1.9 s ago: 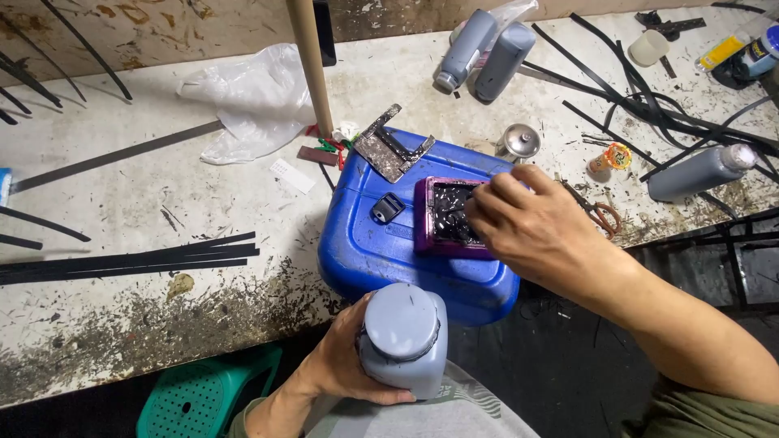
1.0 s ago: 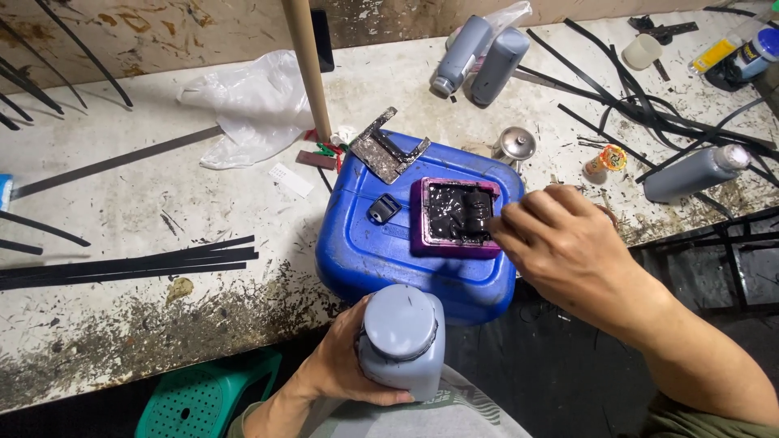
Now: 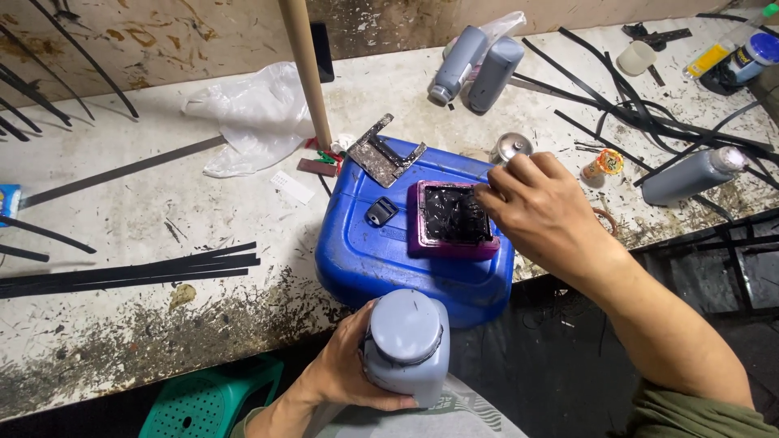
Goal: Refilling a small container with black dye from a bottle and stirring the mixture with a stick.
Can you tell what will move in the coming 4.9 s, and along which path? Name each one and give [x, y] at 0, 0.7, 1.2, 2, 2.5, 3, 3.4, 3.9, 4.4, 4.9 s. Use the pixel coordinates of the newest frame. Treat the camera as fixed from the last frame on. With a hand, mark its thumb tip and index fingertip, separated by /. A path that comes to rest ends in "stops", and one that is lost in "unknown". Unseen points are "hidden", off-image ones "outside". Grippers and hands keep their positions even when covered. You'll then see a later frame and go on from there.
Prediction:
large grey dye bottle: [411, 365] [416, 359] [416, 361] [538, 375] [507, 380] [523, 368] [516, 373] [537, 314] [546, 295] [536, 279]
round grey bottle cap: [405, 325] [410, 318] [410, 318] [589, 359] [532, 380] [544, 358] [495, 343] [510, 280] [515, 265] [500, 250]
thin black stirring stick: [482, 195] [492, 195] [495, 187] [522, 184] stops
left hand: [408, 404]/[389, 300] [417, 399]/[403, 296] [418, 400]/[403, 298] outside/[488, 304] [460, 407]/[462, 352] [445, 388]/[442, 341] [494, 436]/[543, 338] [549, 315]/[509, 240] [547, 298]/[495, 233] [513, 280]/[523, 201]
right hand: [502, 196]/[489, 194] [496, 206]/[482, 170] [508, 183]/[504, 181] [573, 349]/[511, 335] [499, 405]/[522, 347] [481, 394]/[523, 337] [488, 400]/[525, 310] [511, 343]/[558, 275] [515, 328]/[571, 256] [514, 314]/[563, 235]

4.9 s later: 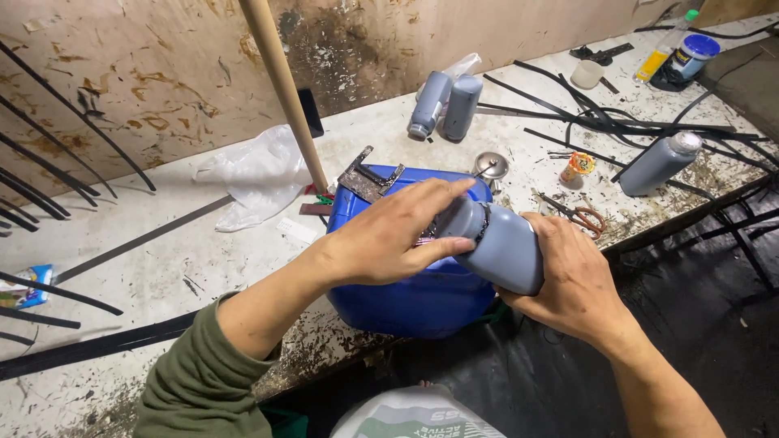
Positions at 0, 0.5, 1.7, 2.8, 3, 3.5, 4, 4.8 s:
large grey dye bottle: [502, 249] [497, 240] [488, 224] [485, 223] [488, 222] [487, 219] [516, 211] [519, 203]
round grey bottle cap: [459, 223] [452, 216] [441, 204] [437, 203] [437, 201] [431, 199] [377, 207] [368, 219]
left hand: [471, 241]/[471, 182] [461, 232]/[467, 166] [449, 198]/[433, 152] [445, 192]/[417, 157] [443, 196]/[419, 145] [435, 189]/[408, 149] [361, 200]/[353, 182] [347, 216]/[342, 199]
right hand: [499, 293]/[521, 214] [501, 288]/[518, 207] [499, 269]/[516, 193] [498, 265]/[512, 189] [503, 265]/[514, 188] [499, 262]/[511, 188] [515, 254]/[518, 176] [527, 244]/[504, 166]

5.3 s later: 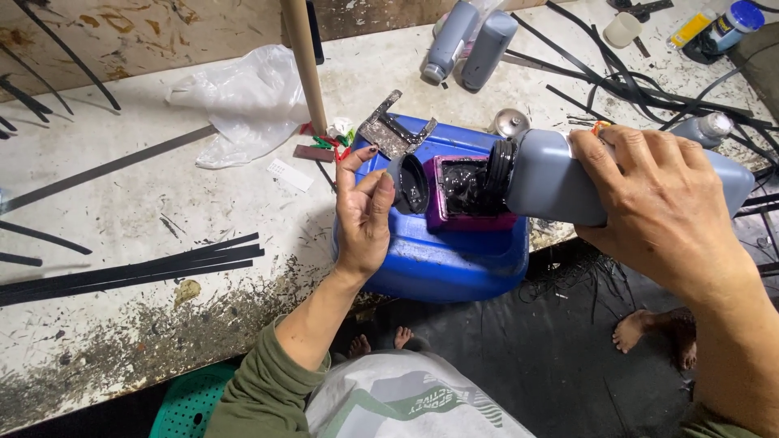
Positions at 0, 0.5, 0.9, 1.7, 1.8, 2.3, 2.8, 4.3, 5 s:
large grey dye bottle: [590, 178] [590, 176] [588, 175] [586, 170] [586, 169] [582, 168] [582, 167] [566, 168] [557, 168]
round grey bottle cap: [409, 184] [410, 184] [409, 185] [409, 185] [409, 185] [409, 185] [410, 185] [459, 160] [473, 154]
left hand: [387, 180]/[377, 156] [388, 181]/[377, 155] [387, 181]/[377, 156] [388, 182]/[376, 155] [388, 181]/[376, 156] [388, 182]/[376, 156] [390, 183]/[376, 156] [448, 147]/[430, 131] [469, 138]/[450, 123]
right hand: [586, 228]/[580, 137] [584, 224]/[576, 135] [580, 223]/[572, 130] [585, 211]/[569, 128] [586, 210]/[566, 127] [585, 210]/[562, 130] [582, 208]/[558, 129] [562, 231]/[593, 131] [557, 231]/[580, 127]

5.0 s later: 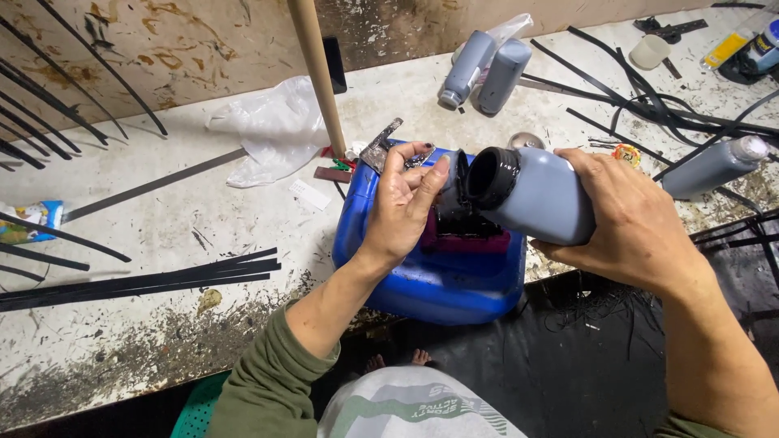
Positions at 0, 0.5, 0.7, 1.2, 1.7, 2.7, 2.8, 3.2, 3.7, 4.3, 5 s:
large grey dye bottle: [540, 195] [532, 196] [529, 202] [526, 203] [540, 203] [537, 213] [536, 214] [528, 218] [525, 221] [641, 213] [584, 180]
round grey bottle cap: [452, 180] [476, 172] [480, 177] [482, 167] [498, 170] [495, 178] [495, 181] [485, 189] [479, 193] [663, 163] [610, 162]
left hand: [444, 166]/[432, 152] [488, 170]/[477, 145] [488, 196]/[489, 140] [497, 184]/[507, 106] [491, 201]/[532, 102] [503, 183]/[500, 95] [498, 201]/[510, 111] [490, 212]/[514, 115] [470, 226]/[511, 128] [439, 235]/[421, 173] [404, 263]/[380, 252]
right hand: [543, 256]/[560, 155] [528, 240]/[559, 155] [528, 255]/[553, 163] [521, 264]/[555, 160] [525, 261]/[566, 163] [524, 268]/[567, 172] [522, 267]/[565, 173] [519, 271]/[554, 180] [518, 279]/[546, 181] [607, 256]/[698, 176] [572, 181]/[626, 181]

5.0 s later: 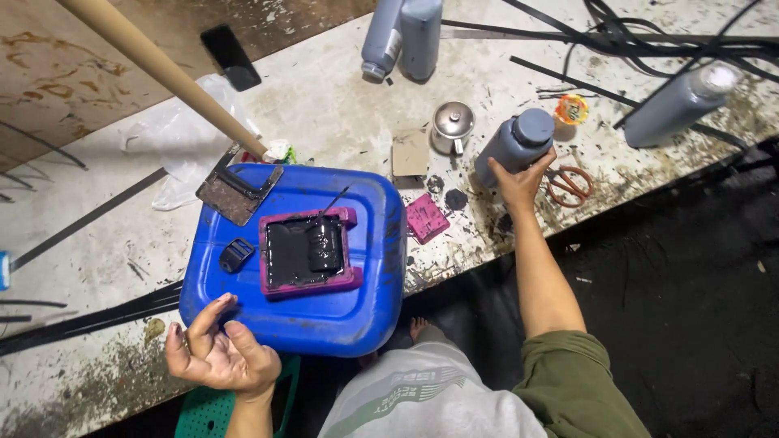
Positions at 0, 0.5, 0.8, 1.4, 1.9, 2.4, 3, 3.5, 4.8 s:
large grey dye bottle: [511, 151] [502, 146] [482, 146] stops
round grey bottle cap: [534, 127] [519, 125] [510, 126] stops
thin black stirring stick: [335, 201] [335, 201] [335, 201] [268, 247] [274, 267] [267, 255] [258, 264] [278, 267] [262, 262]
left hand: [228, 323]/[176, 328] [246, 317]/[186, 325] [251, 321]/[192, 324] [244, 339]/[200, 330] [247, 343]/[204, 335] [250, 340]/[208, 331] stops
right hand: [492, 157]/[556, 146] [482, 160]/[536, 137] [497, 162]/[519, 146] [263, 243]/[260, 240] [271, 261]/[269, 265] [268, 245]/[264, 248] [258, 252]/[255, 260] [275, 260]/[273, 265] [264, 251]/[262, 259]

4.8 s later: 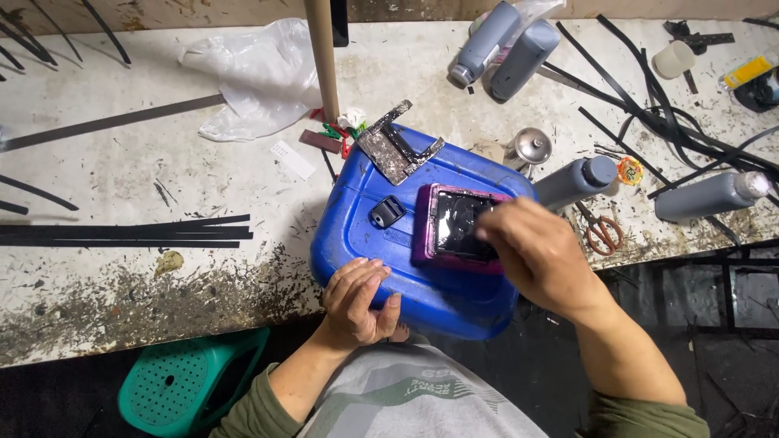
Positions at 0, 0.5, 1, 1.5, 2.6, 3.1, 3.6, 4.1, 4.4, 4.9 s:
thin black stirring stick: [473, 231] [484, 211] [497, 219] [474, 229] [463, 230] [489, 213] [480, 239] [471, 214] [485, 217] [486, 228]
right hand: [491, 222]/[483, 228] [496, 208]/[486, 215] [505, 213]/[495, 223] [490, 217]/[481, 226] [480, 221]/[475, 229] [502, 215]/[489, 225] [492, 227]/[483, 237] [486, 209]/[480, 215] [502, 218]/[498, 216] [497, 225]/[491, 222]

